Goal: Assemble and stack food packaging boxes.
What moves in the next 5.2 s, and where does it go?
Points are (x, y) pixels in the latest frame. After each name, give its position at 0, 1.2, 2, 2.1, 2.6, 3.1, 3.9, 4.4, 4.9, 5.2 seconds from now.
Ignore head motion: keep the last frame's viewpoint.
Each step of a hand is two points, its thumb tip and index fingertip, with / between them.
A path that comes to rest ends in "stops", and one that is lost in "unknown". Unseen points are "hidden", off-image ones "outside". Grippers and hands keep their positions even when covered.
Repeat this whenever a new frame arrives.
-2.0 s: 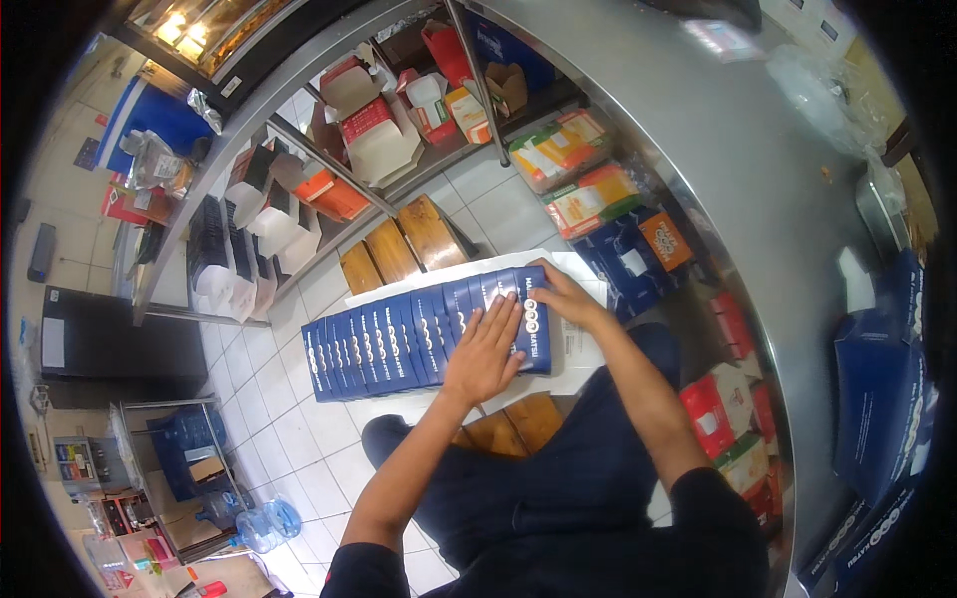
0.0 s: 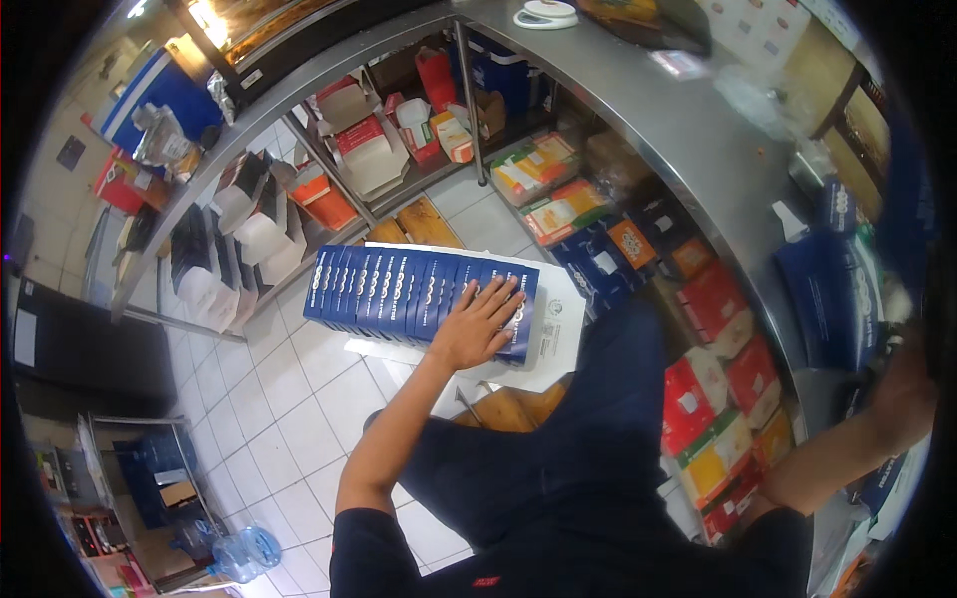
long stack of nested blue food boxes: (419, 298) (434, 295) stops
blue food box with white lid: (909, 224) (539, 316) (538, 325) (538, 324) (536, 321) stops
blue food box with white lid: (827, 299) (827, 299) (827, 299) (827, 299) (827, 299) (827, 299) (827, 299) (827, 299) (858, 196) (841, 135)
right hand: (903, 355)/(910, 295) (554, 302)/(569, 272) (547, 302)/(545, 283) (546, 303)/(545, 284) (551, 305)/(557, 291) (513, 374)/(516, 360) (542, 281)/(559, 269) (853, 333)/(895, 311) (910, 277)/(907, 258) (896, 269)/(879, 213)

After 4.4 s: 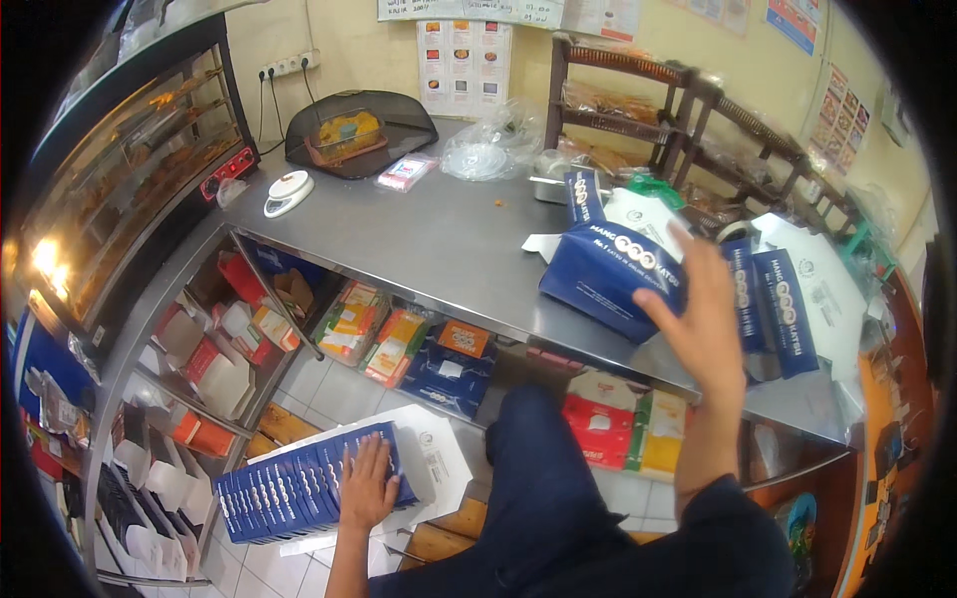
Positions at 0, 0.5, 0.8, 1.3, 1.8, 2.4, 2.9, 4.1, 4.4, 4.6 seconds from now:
blue food box with white lid: (610, 277) (588, 175) (527, 147) (444, 439) (418, 456) (420, 461) (415, 466) (409, 461) (410, 458) hidden
blue food box with white lid: (583, 199) (583, 199) (583, 199) (583, 199) (583, 199) (583, 199) (583, 199) (583, 199) (478, 220) (424, 365)
left hand: (396, 479)/(384, 444) (410, 481)/(397, 446) (407, 478)/(399, 445) (406, 479)/(398, 454) (408, 479)/(411, 450) (408, 480)/(393, 445) (408, 480)/(394, 446) (419, 486)/(414, 450) stops
right hand: (645, 296)/(679, 237) (673, 196)/(667, 177) (640, 213)/(585, 189) (460, 443)/(446, 425) (429, 469)/(431, 457) (411, 442)/(408, 421) (405, 444)/(402, 429) (431, 333)/(453, 282) (419, 265)/(446, 234) (431, 454)/(423, 427)

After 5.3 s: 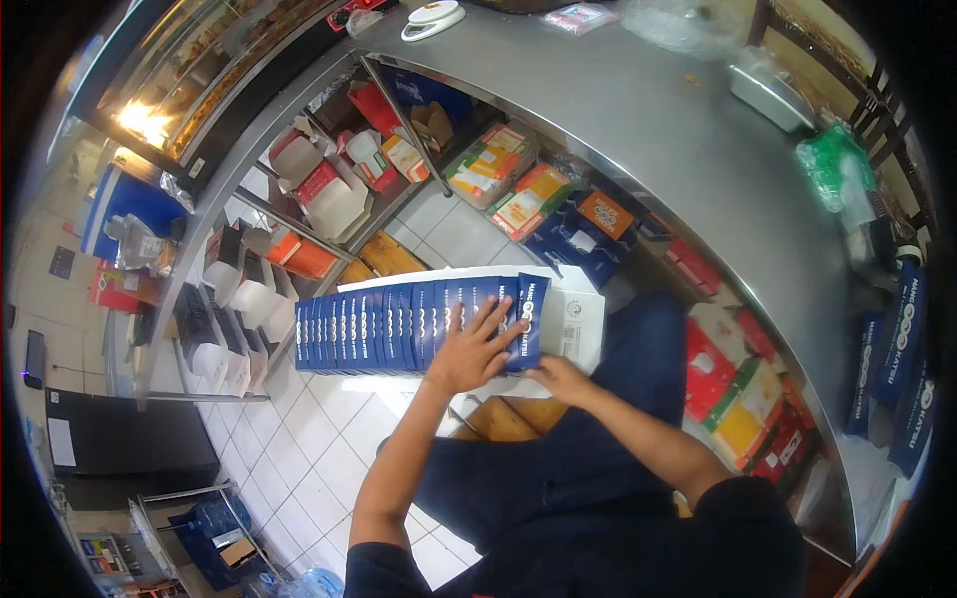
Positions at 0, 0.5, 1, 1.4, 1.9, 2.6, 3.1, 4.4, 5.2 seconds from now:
blue food box with white lid: (529, 320) (528, 322) (528, 334) (520, 335) (517, 336) (516, 329) (511, 321) hidden hidden
blue food box with white lid: (917, 411) (917, 411) (917, 411) (917, 411) (917, 411) (917, 411) hidden (525, 328) (520, 332)
right hand: (527, 376)/(522, 365) (538, 306)/(545, 272) (531, 308)/(528, 289) (524, 310)/(519, 289) (505, 289)/(509, 272) unknown

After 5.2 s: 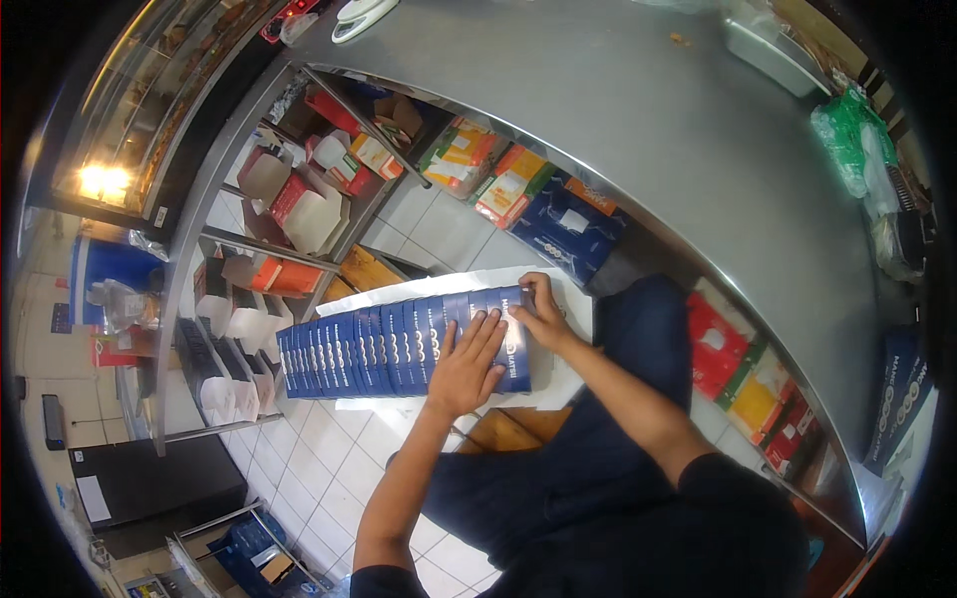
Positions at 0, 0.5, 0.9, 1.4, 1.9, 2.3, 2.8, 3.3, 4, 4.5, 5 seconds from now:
long stack of nested blue food boxes: (404, 348) (397, 354) (397, 354) (390, 356) (375, 359) (386, 358) (397, 351) (407, 349) (399, 352) (403, 361) (392, 355)
blue food box with white lid: (908, 401) (908, 401) (908, 401) hidden (748, 256) (555, 306) (535, 336) (524, 343) (511, 339) (510, 348) (503, 347)
left hand: (501, 367)/(502, 324) (502, 366)/(500, 324) (501, 365)/(498, 319) (514, 372)/(517, 326) (517, 371)/(518, 327) (513, 375)/(516, 331) (510, 378)/(520, 342) (510, 379)/(505, 326) (506, 378)/(501, 327) (520, 398)/(505, 327) (517, 400)/(511, 334)
right hand: (508, 314)/(510, 287) (508, 402)/(521, 374) (620, 405)/(644, 364) unknown

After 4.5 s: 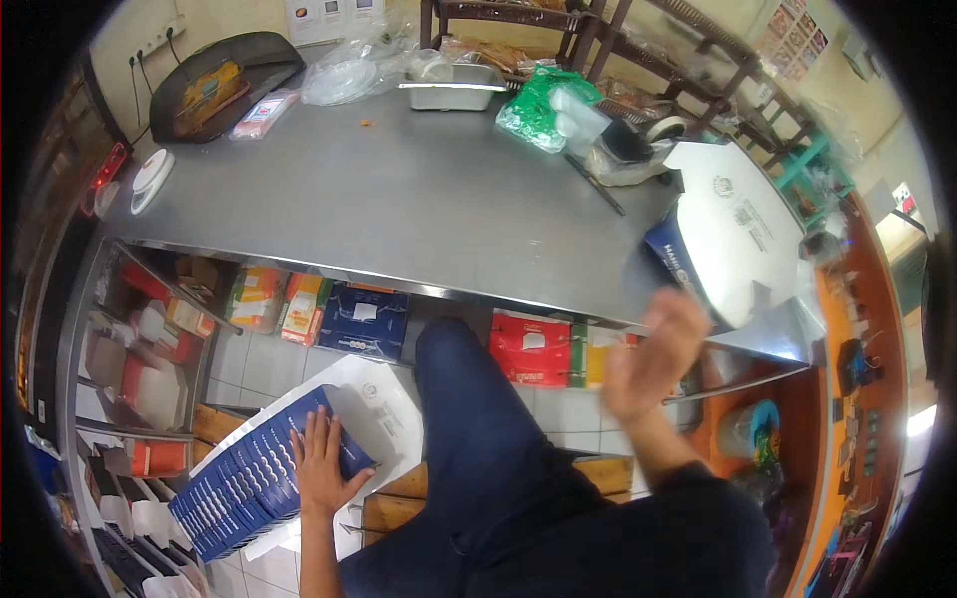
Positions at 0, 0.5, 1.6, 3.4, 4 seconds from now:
blue food box with white lid: (710, 254) (772, 272) (351, 414) (346, 425) hidden
left hand: (373, 469)/(329, 418) (375, 473)/(337, 422) (371, 473)/(349, 428) (375, 469)/(326, 420) (251, 551)/(260, 549)
right hand: (598, 345)/(644, 305) (771, 325)/(771, 294) (362, 428)/(360, 421) (334, 391)/(328, 365) (359, 419)/(358, 401)

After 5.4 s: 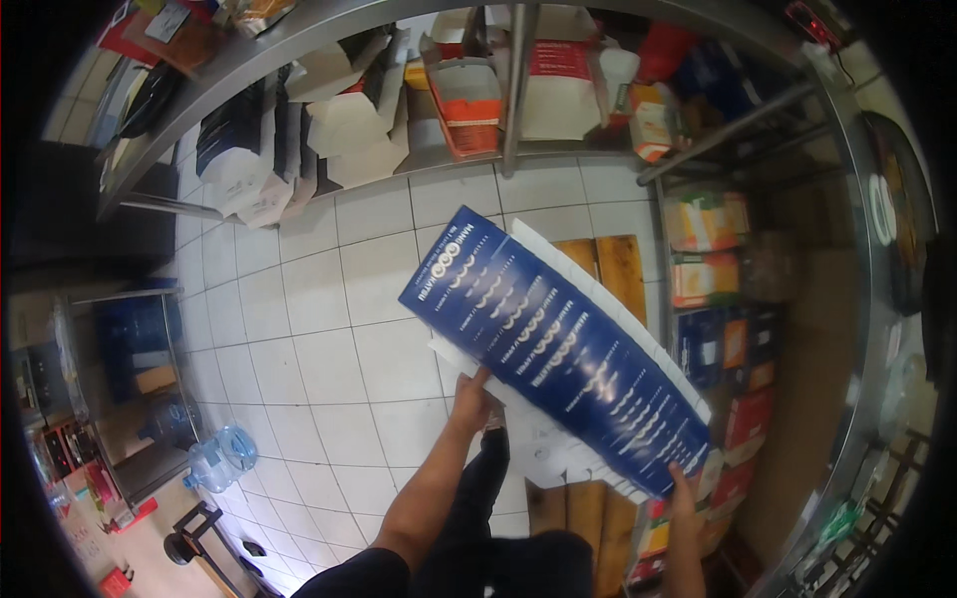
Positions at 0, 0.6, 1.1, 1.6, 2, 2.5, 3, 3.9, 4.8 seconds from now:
long stack of nested blue food boxes: (561, 351) (517, 343) (376, 406) (291, 267) (261, 222) (244, 223) (232, 81) (200, 111) (209, 193)
left hand: (488, 363)/(491, 361) (398, 403)/(419, 383) (302, 423)/(310, 402) (234, 256)/(245, 241) (211, 185)/(221, 172) (211, 138)/(213, 125) (200, 131)/(198, 120) (183, 184)/(186, 180) (260, 364)/(263, 346)
right hand: (672, 464)/(679, 449) (633, 535)/(647, 508) (467, 573)/(485, 557) (325, 439)/(357, 428) (257, 303)/(291, 297) (235, 212)/(262, 211) (229, 191)/(250, 189) unknown

